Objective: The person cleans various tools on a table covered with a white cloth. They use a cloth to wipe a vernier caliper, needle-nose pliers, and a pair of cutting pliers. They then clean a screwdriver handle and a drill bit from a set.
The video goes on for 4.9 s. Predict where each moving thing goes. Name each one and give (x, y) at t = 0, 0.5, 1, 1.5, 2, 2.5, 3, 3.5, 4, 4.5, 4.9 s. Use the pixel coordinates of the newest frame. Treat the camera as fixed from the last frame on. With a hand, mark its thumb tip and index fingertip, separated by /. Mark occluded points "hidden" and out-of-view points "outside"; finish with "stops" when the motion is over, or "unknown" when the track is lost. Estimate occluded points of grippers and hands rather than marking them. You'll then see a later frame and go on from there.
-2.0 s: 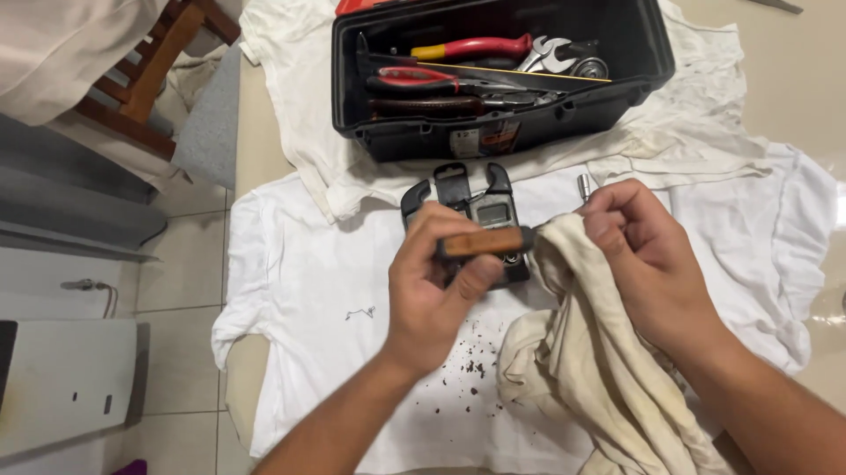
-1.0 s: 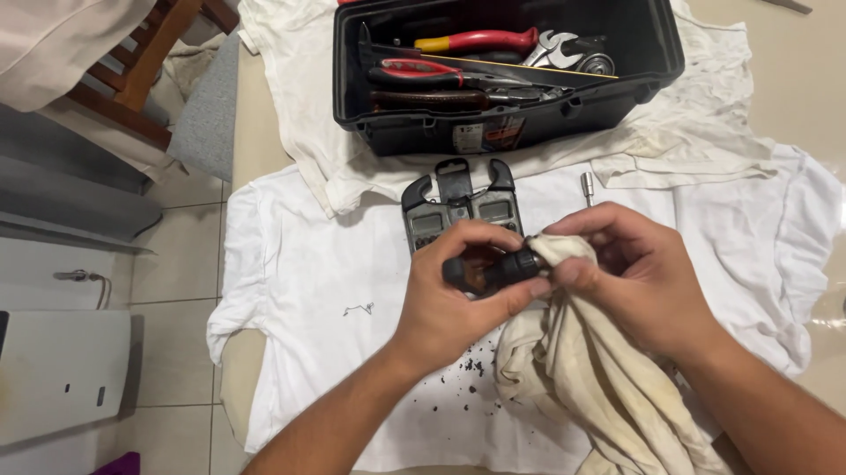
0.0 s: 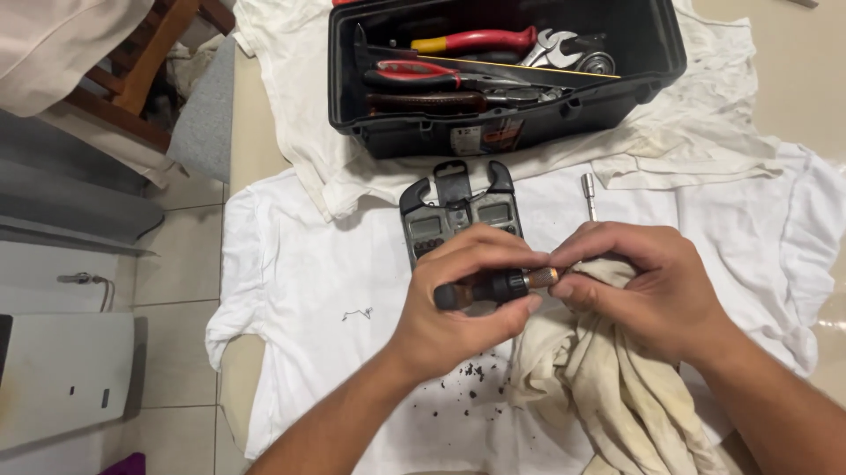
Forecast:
black and orange T-handle screwdriver: (492, 286) (480, 287) (480, 293) (490, 296) (510, 334) (485, 293) (482, 296) (494, 298) (512, 330) (534, 330) (528, 335)
stained cream cleaning rag: (611, 377) (609, 372) (606, 389) (609, 398) (619, 397) (617, 375) (620, 405) (609, 385) (613, 401) (627, 419) (608, 403)
left hand: (540, 299)/(540, 260) (534, 304)/(521, 277) (534, 313)/(518, 286) (545, 312)/(530, 288) (560, 324)/(552, 314) (525, 314)/(514, 290) (536, 313)/(520, 287) (430, 251)/(502, 257) (475, 235)/(527, 264) (503, 242)/(557, 284) (492, 237)/(546, 261)
right hand: (557, 285)/(554, 265) (596, 281)/(576, 246) (559, 303)/(558, 279) (564, 298)/(566, 287) (561, 282)/(560, 280) (599, 248)/(591, 236) (559, 290)/(554, 278) (576, 263)/(569, 252) (537, 286)/(538, 266) (533, 269)/(540, 262) (522, 298)/(518, 265)

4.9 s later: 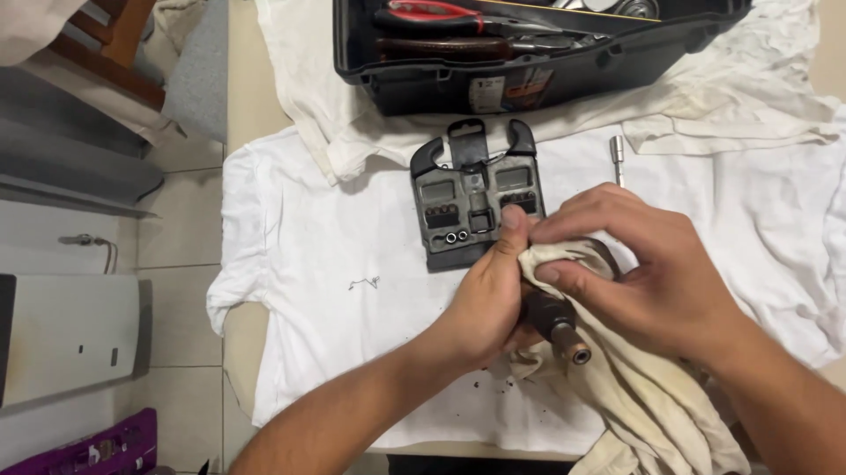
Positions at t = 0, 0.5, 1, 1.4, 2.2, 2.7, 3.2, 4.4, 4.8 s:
black and orange T-handle screwdriver: (545, 311) (559, 317) (536, 313) (552, 320) (555, 314) (550, 287) (534, 289) (530, 320) (523, 324)
stained cream cleaning rag: (634, 388) (640, 401) (622, 392) (636, 378) (626, 401) (641, 386) (639, 389) (668, 435) (644, 435)
left hand: (513, 205)/(566, 233) (520, 219)/(568, 298) (508, 210)/(573, 218) (520, 218)/(577, 264) (520, 220)/(580, 238) (513, 204)/(554, 240) (504, 204)/(543, 236) (505, 227)/(538, 262) (496, 227)/(532, 264)
right hand: (543, 273)/(541, 237) (555, 236)/(576, 226) (547, 270)/(555, 254) (580, 200)/(593, 190) (544, 235)/(566, 221) (559, 247)/(567, 222) (554, 267)/(536, 249) (557, 295)/(547, 287) (550, 302)/(520, 296)

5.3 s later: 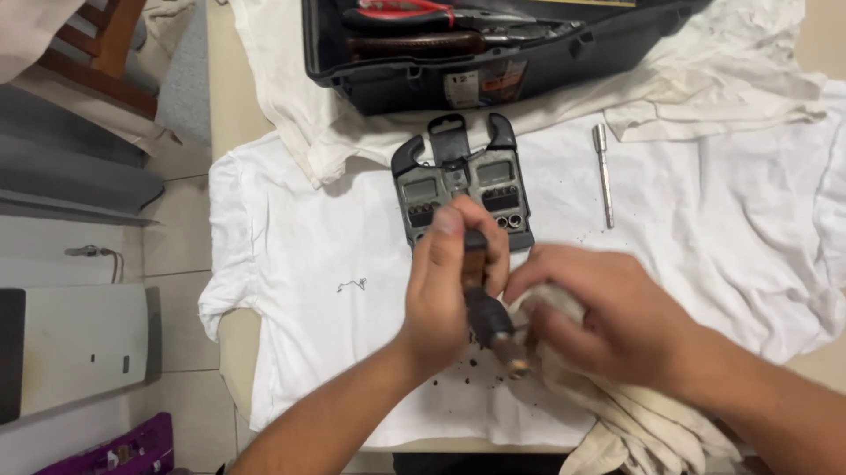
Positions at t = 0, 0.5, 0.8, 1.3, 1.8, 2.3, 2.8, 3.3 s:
black and orange T-handle screwdriver: (484, 309) (497, 305) (493, 311) (468, 270) (460, 203) (468, 201) (457, 225) (468, 244)
stained cream cleaning rag: (628, 420) (637, 423) (693, 355) (533, 355) (692, 370) stops
silver bit extension bar: (604, 175) (604, 175) (604, 175) (604, 175) (604, 175) (604, 175) (645, 164) (628, 211)
left hand: (452, 216)/(498, 253) (454, 219)/(503, 257) (439, 219)/(489, 255) (388, 212)/(442, 231) (390, 182)/(437, 188) (426, 201)/(473, 164) (503, 235)/(492, 214) (515, 251)/(501, 232)
right hand: (539, 296)/(520, 297) (517, 292)/(496, 280) (508, 302)/(487, 281) (486, 330)/(483, 312) (697, 181)/(672, 186) (587, 190)/(594, 140) (625, 181)/(625, 172) (628, 216)/(635, 201)

